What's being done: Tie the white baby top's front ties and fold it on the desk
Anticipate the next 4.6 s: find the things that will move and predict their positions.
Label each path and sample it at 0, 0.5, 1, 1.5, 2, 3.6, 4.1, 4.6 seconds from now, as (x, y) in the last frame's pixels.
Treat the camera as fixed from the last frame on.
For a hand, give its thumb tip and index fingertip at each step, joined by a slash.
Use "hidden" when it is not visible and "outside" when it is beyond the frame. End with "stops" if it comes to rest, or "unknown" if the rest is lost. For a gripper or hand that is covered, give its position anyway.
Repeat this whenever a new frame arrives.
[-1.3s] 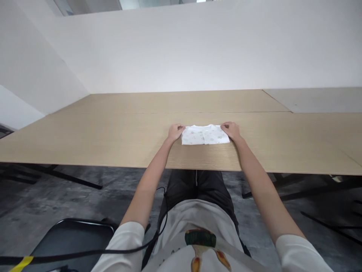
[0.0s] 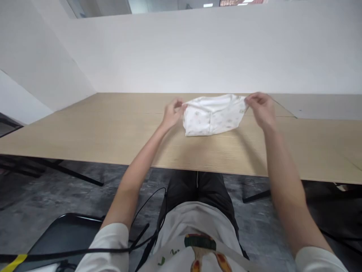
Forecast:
white patterned baby top: (213, 116) (214, 137) (207, 148) (204, 147) stops
left hand: (186, 106)/(184, 106) (189, 103)/(182, 102) (174, 134)/(170, 133) (168, 129)/(164, 128) (163, 127)/(162, 126) (198, 132)/(199, 131) (198, 132)/(199, 132) unknown

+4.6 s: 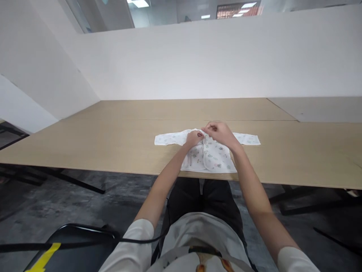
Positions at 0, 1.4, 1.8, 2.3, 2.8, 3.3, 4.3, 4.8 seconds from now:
right hand: (204, 133)/(207, 139) (210, 133)/(210, 132) (207, 145)/(206, 142) (206, 141)/(207, 138) (206, 147)/(210, 148) (207, 154)/(210, 154) (208, 145)/(209, 145) (200, 135)/(204, 137)

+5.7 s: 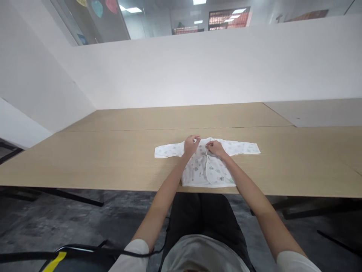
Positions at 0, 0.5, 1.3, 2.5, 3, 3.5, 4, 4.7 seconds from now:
left hand: (200, 140)/(201, 137) (203, 146)/(205, 145) (204, 144)/(204, 144) (202, 147)/(201, 149) (203, 152)/(206, 152) (206, 152)/(206, 151) stops
right hand: (207, 147)/(206, 148) (207, 145)/(206, 146) (207, 147)/(206, 147) (212, 145)/(210, 146) (211, 152)/(208, 153) (207, 150)/(212, 154) (211, 151)/(213, 153) (210, 153)/(209, 153)

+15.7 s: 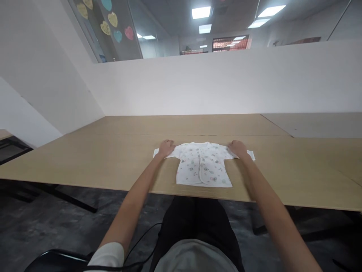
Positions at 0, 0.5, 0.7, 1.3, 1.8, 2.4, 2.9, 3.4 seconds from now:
white patterned baby top: (203, 163) (204, 135) (207, 147) (202, 168) stops
left hand: (176, 147)/(175, 145) (163, 124)/(160, 123) (161, 145)/(159, 143) (144, 159)/(144, 156) (154, 168)/(153, 160) (154, 167)/(153, 160) (156, 160)/(154, 153) (207, 168)/(215, 160)
right hand: (229, 147)/(230, 148) (257, 124)/(256, 123) (261, 142)/(261, 142) (265, 171)/(261, 170) (249, 162)/(250, 162) (195, 169)/(194, 164) (176, 252)/(170, 250) (182, 250)/(181, 250)

